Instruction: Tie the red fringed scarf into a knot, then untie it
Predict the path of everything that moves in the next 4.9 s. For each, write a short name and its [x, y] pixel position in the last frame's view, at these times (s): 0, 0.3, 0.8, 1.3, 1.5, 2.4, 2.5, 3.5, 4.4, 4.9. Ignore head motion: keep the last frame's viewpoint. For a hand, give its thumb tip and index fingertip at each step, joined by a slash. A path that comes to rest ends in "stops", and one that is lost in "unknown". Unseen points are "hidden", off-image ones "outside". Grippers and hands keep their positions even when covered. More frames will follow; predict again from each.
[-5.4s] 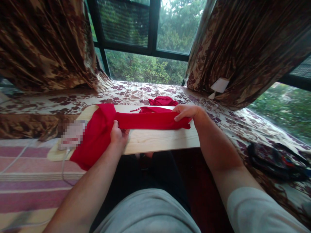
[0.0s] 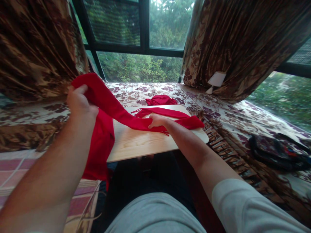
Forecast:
red fringed scarf: [138, 124] [135, 118] [139, 122] [142, 127] [142, 127] [144, 128] [144, 127] [139, 122] [144, 128] [140, 124]
left hand: [89, 88]/[82, 83] [86, 81]/[82, 74] [143, 143]/[145, 146] [131, 114]/[131, 117] [138, 103]/[137, 109] [145, 106]/[143, 112] [144, 108]/[142, 111] [133, 96]/[130, 91] [140, 118]/[131, 110] [135, 111]/[130, 107]
right hand: [149, 128]/[146, 122] [144, 122]/[145, 117] [144, 113]/[148, 113] [146, 110]/[148, 108] [145, 111]/[147, 109] [147, 110]/[146, 109] [146, 113]/[144, 106] [146, 115]/[143, 115] [144, 113]/[145, 115] [139, 111]/[139, 113]

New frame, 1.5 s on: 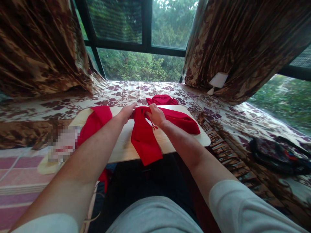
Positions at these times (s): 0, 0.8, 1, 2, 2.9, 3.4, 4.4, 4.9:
left hand: [139, 103]/[138, 108] [147, 106]/[144, 112] [145, 107]/[143, 111] [134, 95]/[131, 90] [141, 118]/[132, 109] [136, 111]/[131, 107] [138, 117]/[135, 111] [138, 118]/[134, 122]
right hand: [146, 111]/[148, 109] [148, 110]/[147, 109] [147, 113]/[145, 106] [147, 115]/[144, 115] [145, 112]/[146, 115] [140, 111]/[140, 113] [169, 109]/[172, 107] [150, 115]/[148, 112]

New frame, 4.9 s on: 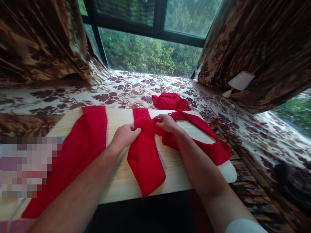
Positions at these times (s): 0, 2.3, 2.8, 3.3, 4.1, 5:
red fringed scarf: [146, 139] [141, 144] [143, 144] [145, 143] [146, 135] [144, 142]
left hand: [140, 129]/[135, 134] [140, 162]/[141, 151] [143, 163]/[144, 152] [145, 164]/[145, 157] [143, 121]/[141, 119] [138, 120]/[132, 118]
right hand: [156, 124]/[154, 119] [145, 138]/[141, 130] [144, 126]/[147, 126] [152, 127]/[151, 127] [161, 115]/[157, 112] [143, 131]/[140, 119]

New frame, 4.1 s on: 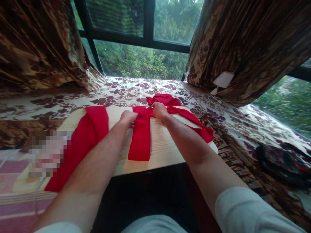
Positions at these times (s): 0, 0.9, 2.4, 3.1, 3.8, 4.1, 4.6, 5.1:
red fringed scarf: [142, 127] [142, 133] [139, 128] [140, 132] stops
left hand: [139, 115]/[138, 114] [135, 115]/[129, 114] [133, 114]/[131, 109] [125, 112]/[127, 110] [128, 108]/[130, 107] [131, 101]/[130, 101] [121, 109]/[118, 109] [121, 103]/[119, 100]
right hand: [154, 110]/[151, 108] [140, 122]/[137, 113] [148, 120]/[148, 119] [135, 123]/[133, 117] stops

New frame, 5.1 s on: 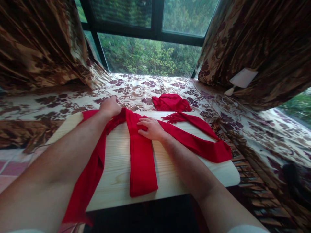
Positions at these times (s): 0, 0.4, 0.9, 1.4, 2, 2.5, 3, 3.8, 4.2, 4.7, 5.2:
red fringed scarf: [141, 144] [143, 144] [153, 128] [154, 132] [159, 127] [152, 131] [167, 142] [177, 140] [168, 143] [166, 147] [166, 152]
left hand: [122, 108]/[120, 104] [139, 120]/[140, 114] [146, 134]/[148, 124] [144, 142]/[142, 129] [154, 135]/[150, 124] [163, 149]/[167, 139] [162, 153]/[162, 141] [163, 153]/[164, 141] [151, 146]/[155, 136] [155, 151]/[157, 140] [156, 147]/[158, 140]
right hand: [139, 132]/[136, 125] [140, 131]/[136, 126] [166, 124]/[166, 125] [183, 138]/[187, 134] [192, 122]/[194, 119] [162, 141]/[160, 134] [180, 147]/[181, 142] [200, 137]/[198, 132] [146, 173]/[142, 171] [154, 201]/[148, 173] [196, 176]/[192, 173]

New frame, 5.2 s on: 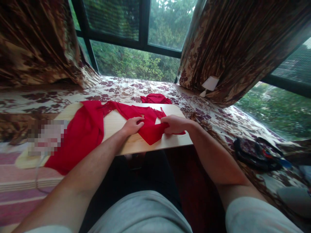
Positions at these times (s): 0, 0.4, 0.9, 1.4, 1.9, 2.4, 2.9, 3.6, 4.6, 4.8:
red fringed scarf: [150, 123] [155, 114] [152, 121] [148, 125] [149, 123] [150, 123] [149, 124] [148, 124] [146, 120] [146, 120]
left hand: [143, 122]/[145, 119] [144, 125]/[146, 120] [144, 125]/[145, 121] [142, 133]/[138, 131] [141, 131]/[142, 131] [145, 127]/[144, 126] [147, 129]/[148, 125] [144, 124]/[148, 120] [141, 129]/[136, 123] [145, 128]/[140, 122]
right hand: [167, 131]/[165, 130] [184, 98]/[185, 97] [159, 131]/[158, 126] [153, 132]/[156, 127] [151, 126]/[151, 123] [154, 122]/[153, 117] [152, 125]/[153, 125] [151, 130]/[150, 128] [154, 125]/[154, 125] [153, 125]/[158, 126]

